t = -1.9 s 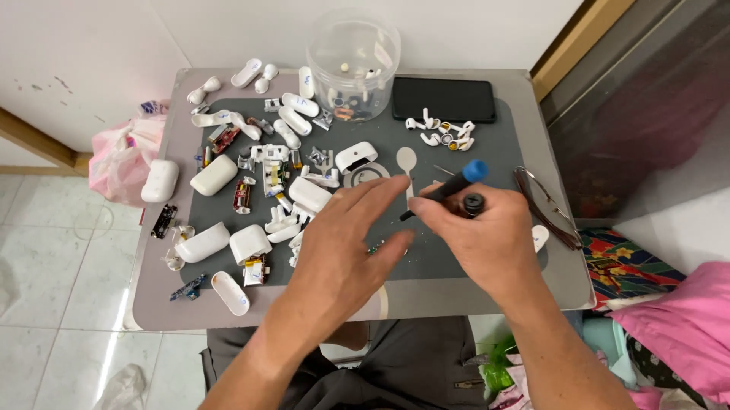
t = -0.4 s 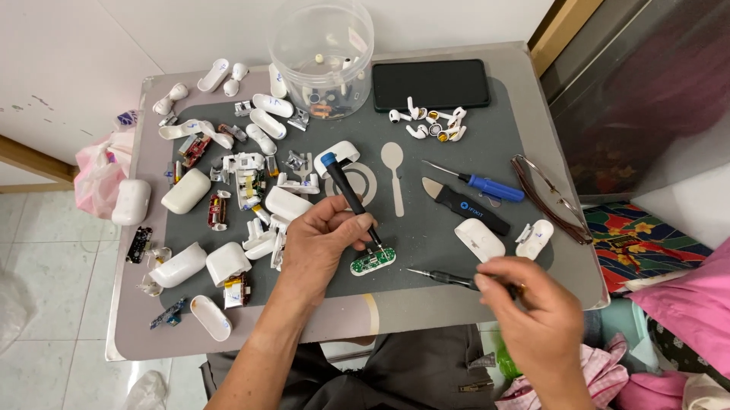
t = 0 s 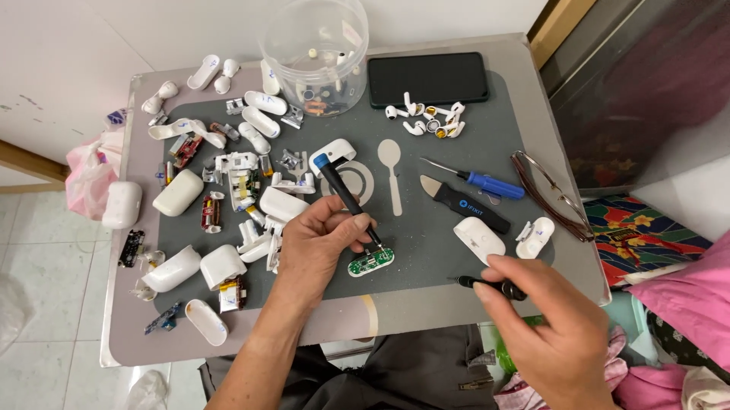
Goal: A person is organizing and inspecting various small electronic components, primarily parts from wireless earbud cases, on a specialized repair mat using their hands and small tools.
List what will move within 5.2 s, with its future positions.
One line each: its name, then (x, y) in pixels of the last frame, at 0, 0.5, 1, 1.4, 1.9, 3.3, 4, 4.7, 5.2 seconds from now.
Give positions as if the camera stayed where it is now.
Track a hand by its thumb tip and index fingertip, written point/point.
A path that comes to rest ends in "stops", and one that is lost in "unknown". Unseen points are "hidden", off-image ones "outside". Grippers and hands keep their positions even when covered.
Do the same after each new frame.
black screwdriver with blue cap: (344, 196) (345, 199) (346, 199) (352, 205) (336, 216) (342, 217) stops
black and silver precision screwdriver: (490, 286) (491, 274) (488, 281) (469, 277) (483, 274) (449, 280) (446, 278) (414, 276) (408, 269)
left hand: (364, 220)/(357, 211) (366, 220)/(354, 214) (367, 224)/(354, 212) (372, 235)/(368, 202) (356, 236)/(358, 219) stops
right hand: (481, 285)/(492, 259) (486, 273)/(505, 237) (489, 279)/(511, 251) (468, 278)/(493, 250) (488, 280)/(522, 242) (450, 283)/(463, 250) (445, 280)/(460, 248) (431, 291)/(420, 279) (402, 271)/(401, 252)

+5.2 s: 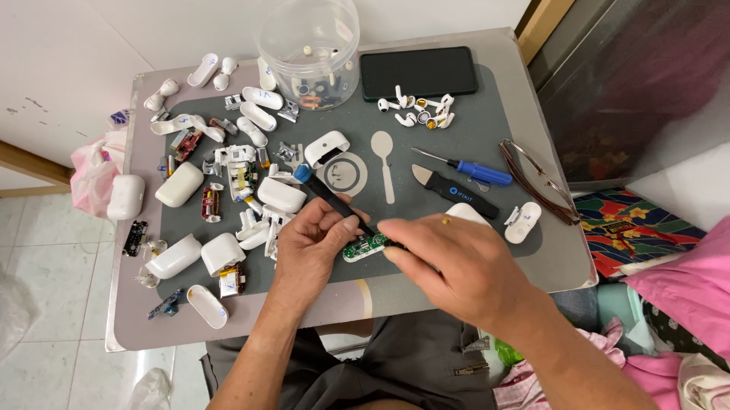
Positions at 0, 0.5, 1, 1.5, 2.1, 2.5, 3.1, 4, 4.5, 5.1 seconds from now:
black screwdriver with blue cap: (335, 203) (334, 203) (336, 202) (336, 202) (337, 201) (337, 202) (336, 201) (334, 203) (367, 182) (382, 199)
left hand: (353, 220)/(354, 205) (356, 221)/(356, 209) (356, 221)/(358, 205) (357, 221)/(358, 206) (358, 221)/(357, 206) (358, 222)/(359, 209) (359, 221)/(361, 210) (358, 222)/(359, 208) (362, 213)/(364, 185) (368, 265)/(360, 237)
right hand: (390, 247)/(388, 227) (389, 238)/(388, 243) (392, 239)/(388, 239) (393, 240)/(389, 240) (391, 239)/(389, 239) (391, 236)/(389, 239) (390, 239)/(385, 240) (393, 229)/(366, 211) (373, 239)/(373, 219) (372, 247)/(341, 211)

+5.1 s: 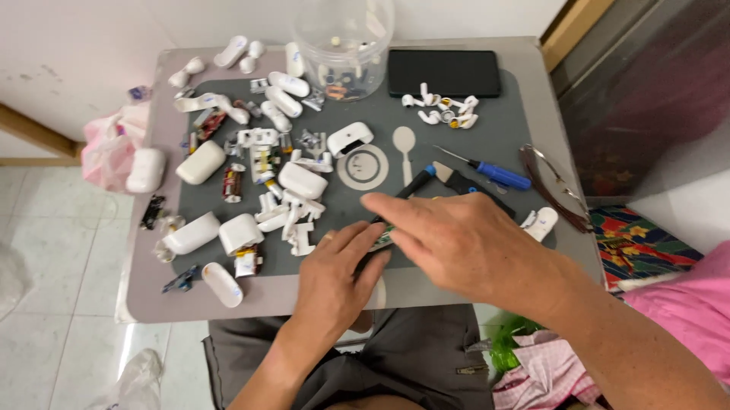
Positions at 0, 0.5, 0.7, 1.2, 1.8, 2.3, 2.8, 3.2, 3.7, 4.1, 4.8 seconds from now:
black and silver precision screwdriver: (413, 225) (413, 225) hidden hidden hidden hidden hidden hidden (458, 240) (447, 261) (448, 290)
left hand: (386, 253)/(380, 225) (381, 246)/(382, 232) (382, 248)/(383, 232) (382, 247)/(383, 232) (382, 247)/(385, 233) (382, 247)/(385, 232) (378, 252)/(379, 223) (376, 254)/(377, 225) (377, 255)/(379, 231) (374, 260)/(374, 239) (380, 265)/(380, 243)
right hand: (396, 234)/(370, 195) (388, 229)/(380, 184) (394, 214)/(383, 197) (410, 222)/(375, 197) (408, 226)/(368, 184) (402, 232)/(378, 184) (408, 225)/(381, 187) (412, 226)/(388, 189) (471, 221)/(475, 174) (413, 252)/(409, 228) (410, 243)/(401, 227)

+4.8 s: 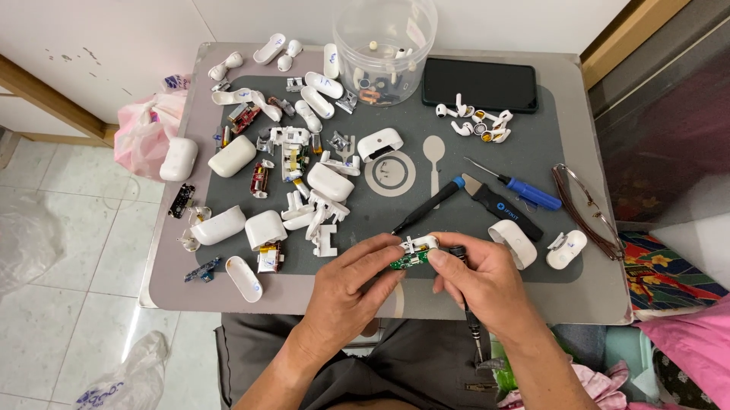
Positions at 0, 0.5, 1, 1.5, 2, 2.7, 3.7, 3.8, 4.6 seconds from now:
black and silver precision screwdriver: (468, 305) (521, 283) (522, 280) (528, 276) (456, 310) (461, 311) (490, 269) (509, 264) (498, 226)
left hand: (401, 273)/(404, 252) (406, 270)/(408, 252) (399, 261)/(399, 243) (403, 264)/(399, 244) (390, 261)/(396, 258) (389, 260)/(400, 253) (398, 267)/(401, 252) stops
right hand: (432, 254)/(423, 236) (524, 242)/(537, 214) (521, 257)/(515, 254) (516, 267)/(539, 235) (416, 265)/(414, 277) (419, 266)/(417, 280) (484, 237)/(485, 218) (517, 229)/(515, 223) (488, 215)/(508, 183)

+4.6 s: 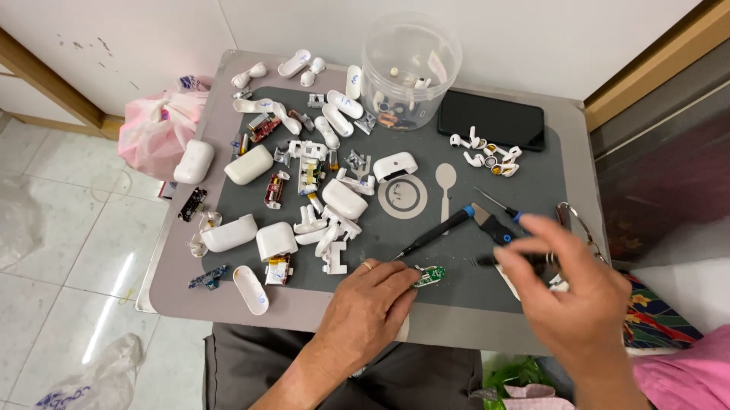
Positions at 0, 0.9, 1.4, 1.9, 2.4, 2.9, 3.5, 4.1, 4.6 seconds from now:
black and silver precision screwdriver: (516, 260) (464, 184) (475, 191) (472, 200) (458, 202) (452, 201) (450, 204) (455, 202) (522, 282)
left hand: (416, 290)/(420, 274) (419, 286)/(421, 269) (382, 241)/(390, 226) (376, 235)/(392, 204) (380, 237)/(389, 210) (376, 244)/(388, 218) (395, 283)/(402, 263) (391, 280)/(398, 261) (424, 245)/(408, 246)
right hand: (505, 247)/(529, 219) (458, 178)/(481, 150) (467, 184)/(492, 157) (462, 190)/(482, 169) (447, 193)/(463, 170) (444, 192)/(462, 168) (443, 192)/(458, 169) (448, 192)/(466, 168) (536, 276)/(577, 262)

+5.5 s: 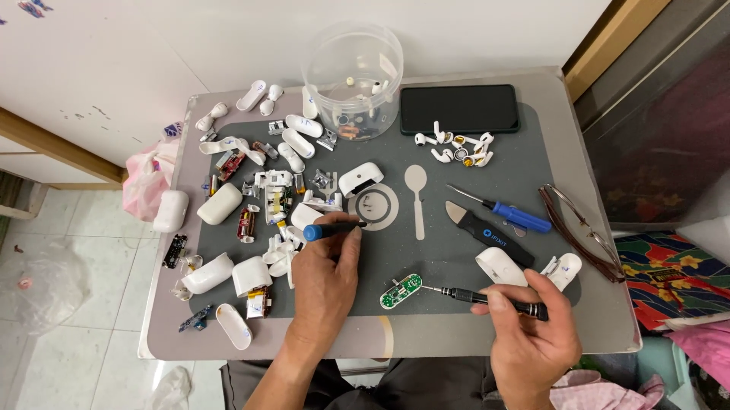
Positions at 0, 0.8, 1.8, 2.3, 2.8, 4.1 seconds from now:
black screwdriver with blue cap: (334, 229) (313, 318) stops
black and silver precision screwdriver: (487, 300) (495, 302) (460, 309) (454, 312) (446, 312) (426, 313)
left hand: (356, 232)/(356, 222) (338, 321)/(331, 308) (344, 325)/(340, 309) stops
right hand: (496, 296)/(528, 273) (511, 297)/(539, 272) (465, 302)/(490, 276) (458, 304)/(481, 282) (450, 304)/(472, 285) (415, 305)/(421, 287)

